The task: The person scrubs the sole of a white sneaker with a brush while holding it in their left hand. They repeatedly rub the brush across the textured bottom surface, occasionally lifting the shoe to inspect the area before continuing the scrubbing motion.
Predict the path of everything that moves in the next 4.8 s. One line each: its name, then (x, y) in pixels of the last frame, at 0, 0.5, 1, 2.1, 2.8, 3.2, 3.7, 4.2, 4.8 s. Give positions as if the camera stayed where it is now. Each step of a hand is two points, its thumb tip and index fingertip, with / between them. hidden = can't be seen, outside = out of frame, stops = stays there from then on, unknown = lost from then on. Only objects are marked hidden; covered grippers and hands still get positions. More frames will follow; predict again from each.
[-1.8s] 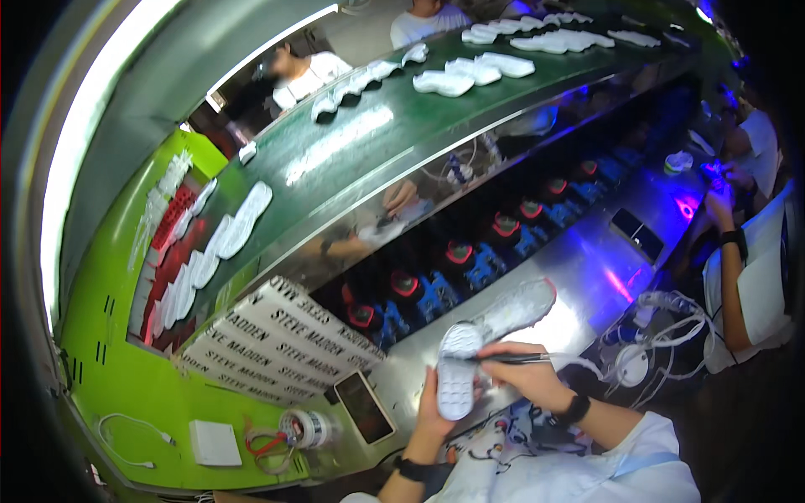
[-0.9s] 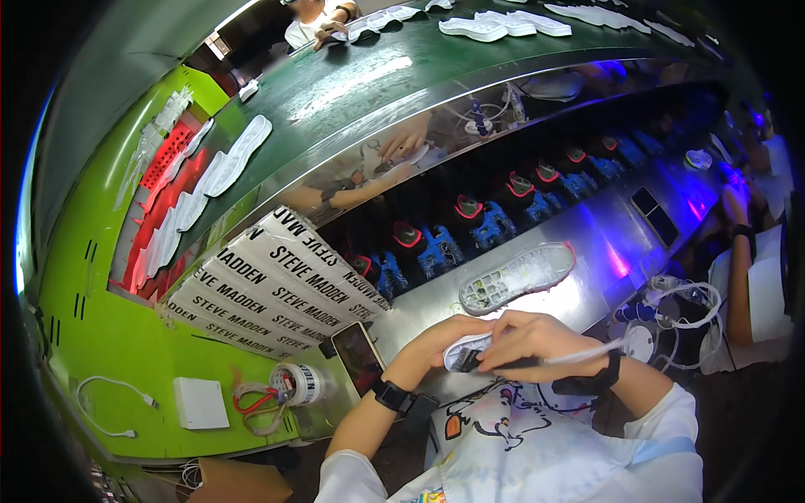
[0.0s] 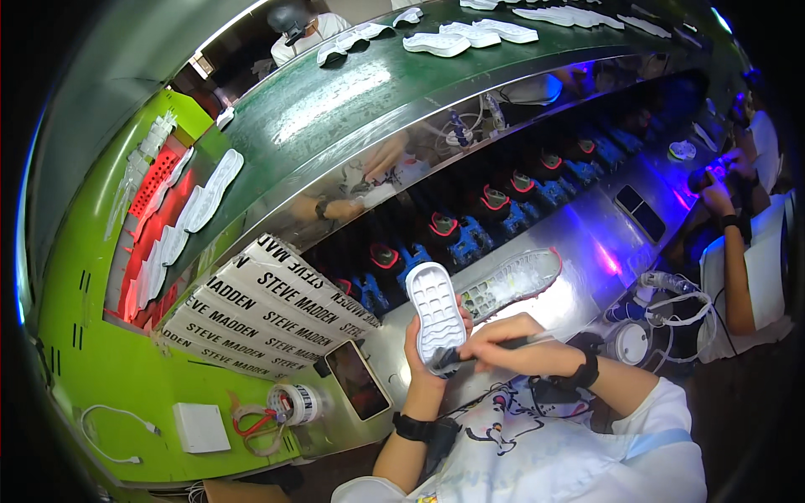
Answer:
black brush with hose: (475, 351) (491, 371) (541, 336) (520, 344) (481, 375) (510, 370) (472, 355) (497, 356) (561, 329)
white sneaker sole: (436, 317) (476, 337) (458, 300) (228, 174) stops
white sneaker sole: (436, 44) (436, 44) (436, 44) (424, 306) (441, 323) (463, 359) (434, 312) (467, 313) (489, 324)
left hand: (412, 318)/(453, 295) (469, 313)/(487, 322) (440, 266)/(473, 257) (399, 323)/(412, 290) (411, 317)/(451, 307) (469, 322)/(481, 340) (416, 324)/(444, 298) (446, 308)/(480, 301) (489, 310)/(500, 309)
right hand: (475, 347)/(466, 355) (492, 381)/(485, 379) (562, 323)/(539, 330) (506, 364)/(488, 350) (481, 388)/(466, 381) (516, 375)/(501, 370) (469, 370)/(458, 354) (492, 362)/(485, 363) (566, 328)/(559, 335)

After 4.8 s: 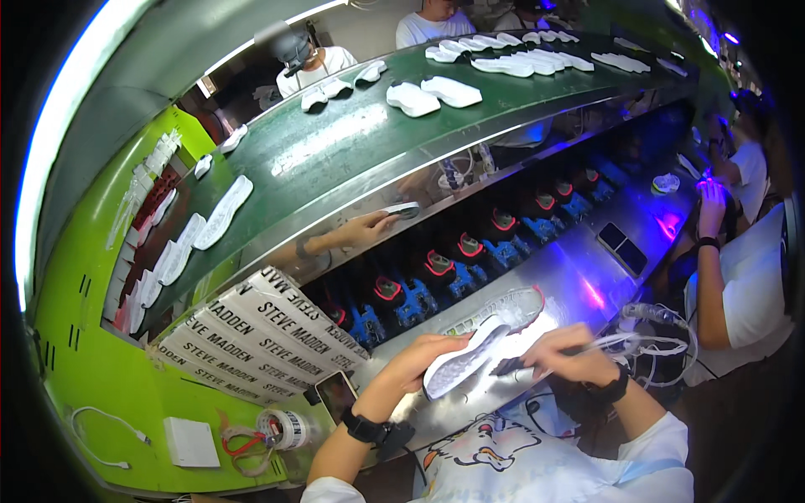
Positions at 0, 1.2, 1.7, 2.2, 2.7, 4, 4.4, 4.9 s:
black brush with hose: (535, 358) (474, 389) (447, 409) (471, 404) (452, 382) (534, 349) (555, 298) (553, 315)
white sneaker sole: (467, 356) (233, 206) stops
white sneaker sole: (413, 98) (414, 370) (415, 366) (443, 394) (426, 358) (465, 357) (250, 203) (250, 203)
white sneaker sole: (452, 92) (452, 92) (452, 92) (452, 92) (452, 92) (452, 92) (452, 92) (379, 167)
left hand: (467, 343)/(477, 342) (388, 367)/(417, 355) (389, 368)/(422, 351) (458, 367)/(467, 380) (411, 359)/(436, 340) (463, 341)/(474, 343) (406, 128)/(419, 133) (367, 167)/(373, 152)
right hand: (540, 357)/(533, 365) (486, 396)/(473, 388) (456, 419)/(444, 412) (479, 411)/(460, 410) (451, 389)/(443, 374) (530, 359)/(521, 363) (557, 308)/(552, 292) (562, 324)/(558, 308)

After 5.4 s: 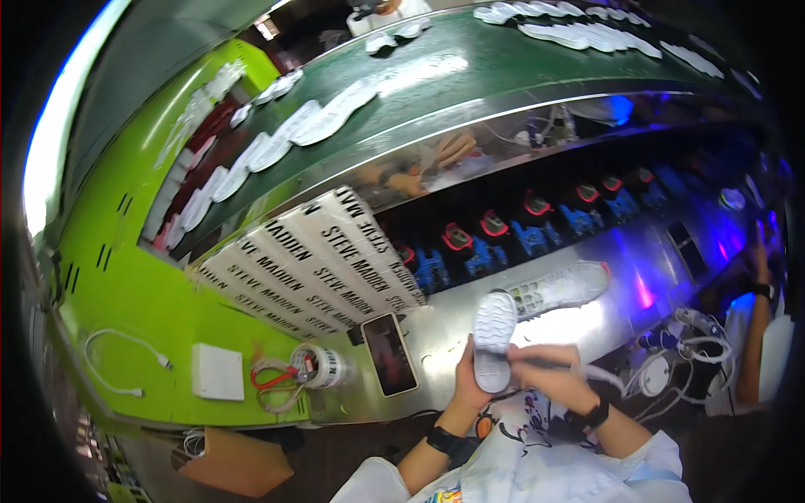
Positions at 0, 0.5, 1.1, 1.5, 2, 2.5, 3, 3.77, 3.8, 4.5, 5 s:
black brush with hose: (538, 362) (524, 378) (543, 327) (545, 357) (549, 376) (601, 353) (641, 289) (546, 362) (546, 349) (522, 371) (552, 348)
white sneaker sole: (493, 341) (523, 343) (503, 324) (499, 311) (546, 339) (544, 311) (310, 122) stops
white sneaker sole: (552, 35) (552, 35) (552, 35) (552, 35) (552, 35) (552, 35) (517, 22) (482, 342) (489, 345) (513, 337) (500, 319)
left hand: (467, 336)/(498, 329) (508, 324)/(523, 334) (481, 320)/(506, 304) (473, 310)/(515, 301) (543, 318)/(551, 331) (531, 287)/(558, 275) (537, 47)/(532, 26) (452, 331)/(484, 320) (455, 339)/(492, 334) (491, 313)/(515, 321) (478, 313)/(512, 296)
right hand: (519, 367)/(513, 354) (525, 393)/(510, 384) (538, 337)/(536, 320) (535, 358)/(524, 360) (553, 389)/(546, 382) (625, 347)/(606, 346) (638, 306)/(643, 276) (545, 360)/(539, 343) (530, 360)/(525, 344) (522, 391)/(507, 382) (542, 361)/(534, 347)

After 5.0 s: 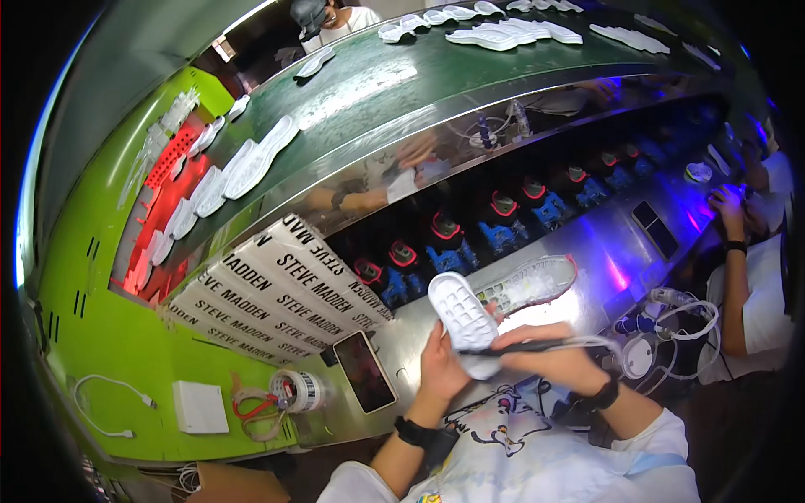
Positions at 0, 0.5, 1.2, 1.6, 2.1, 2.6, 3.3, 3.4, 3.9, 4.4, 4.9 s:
black brush with hose: (518, 347) (496, 385) (544, 375) (575, 343) (590, 278) (599, 274) (503, 348) (485, 395) (504, 379) (496, 354) (524, 379)
white sneaker sole: (465, 324) (454, 327) (498, 345) (493, 310) (252, 162) stops
white sneaker sole: (482, 39) (482, 39) (482, 39) (482, 39) (442, 37) (433, 48) (470, 338) (456, 332) (476, 364) (472, 323) (479, 318)
left hand: (443, 320)/(474, 301) (429, 322)/(465, 302) (502, 332)/(510, 328) (485, 283)/(509, 271) (455, 53)/(440, 49) (422, 48)/(404, 44) (443, 340)/(470, 330) (432, 334)/(464, 320) (499, 338)/(503, 352) (448, 327)/(476, 305) (447, 311)/(491, 309)
right hand: (510, 360)/(500, 348) (484, 393)/(476, 386) (532, 379)/(525, 378) (578, 337)/(560, 338) (595, 290)/(593, 266) (603, 285)/(599, 263) (498, 359)/(492, 345) (484, 403)/(471, 393) (511, 388)/(494, 383) (493, 366)/(487, 348) (512, 383)/(505, 384)

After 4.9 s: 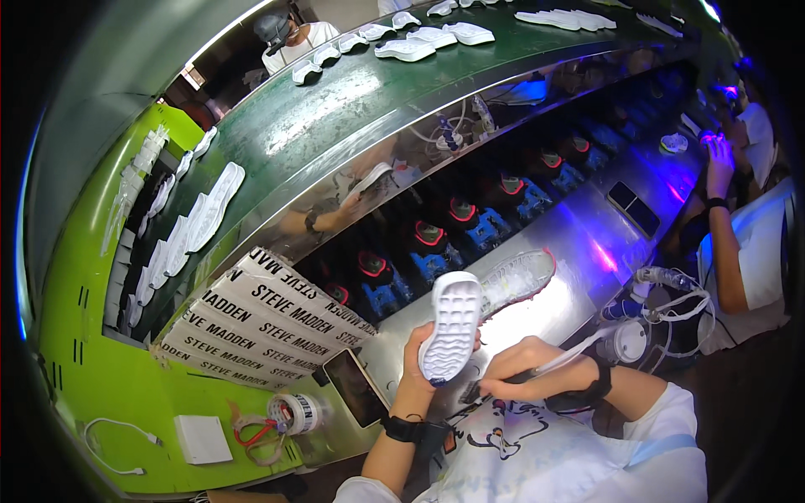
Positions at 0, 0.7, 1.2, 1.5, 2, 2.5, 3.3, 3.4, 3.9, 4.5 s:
black brush with hose: (506, 381) (557, 323) (575, 264) (581, 280) (488, 367) (470, 383) (483, 349) (471, 316) (482, 370) (514, 362)
white sneaker sole: (450, 327) (475, 334) (219, 182) stops
white sneaker sole: (405, 50) (405, 50) (405, 50) (380, 59) (429, 342) (431, 337) (438, 320) (441, 326) (431, 325) (482, 335)
left hand: (422, 322)/(466, 314) (473, 316)/(485, 308) (408, 69)/(424, 78) (387, 60)/(376, 75) (405, 344)/(422, 318) (406, 342)/(439, 325) (415, 320)/(445, 299) (420, 326)/(442, 304) (407, 320)/(445, 300) (483, 315)/(492, 324)
right hand: (493, 387)/(488, 388) (559, 333)/(549, 341) (572, 282)/(574, 255) (583, 292)/(576, 267) (502, 376)/(488, 367) (469, 390)/(456, 378) (484, 351)/(473, 335) (469, 339)/(461, 321) (475, 373)/(466, 377) (515, 371)/(505, 368)

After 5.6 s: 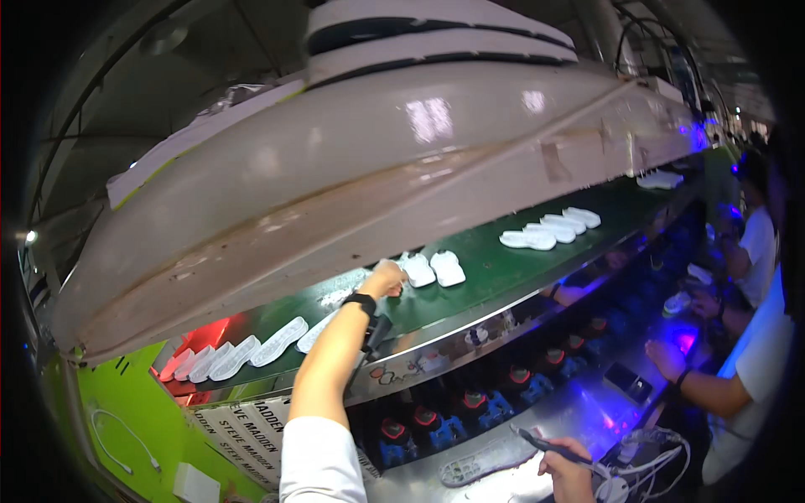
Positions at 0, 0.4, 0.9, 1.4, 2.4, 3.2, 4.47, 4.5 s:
black brush with hose: (551, 448) (526, 432) outside outside outside outside (537, 456) (541, 454)
white sneaker sole: (416, 269) (405, 295) (409, 493) (413, 484) (426, 485) (448, 478) hidden hidden
white sneaker sole: (448, 268) (448, 268) (448, 268) (448, 268) (448, 268) (448, 268) (384, 280) (390, 282)
left hand: (410, 273)/(402, 280) (391, 292)/(384, 296) (392, 495)/(418, 488) (398, 486)/(429, 478) (415, 488)/(438, 473) (448, 470)/(467, 475) (382, 284)/(377, 281) (378, 284)/(374, 276)
right hand: (549, 458)/(548, 443) (536, 436)/(535, 428) outside outside outside outside (533, 464)/(534, 450) (536, 462)/(537, 448)

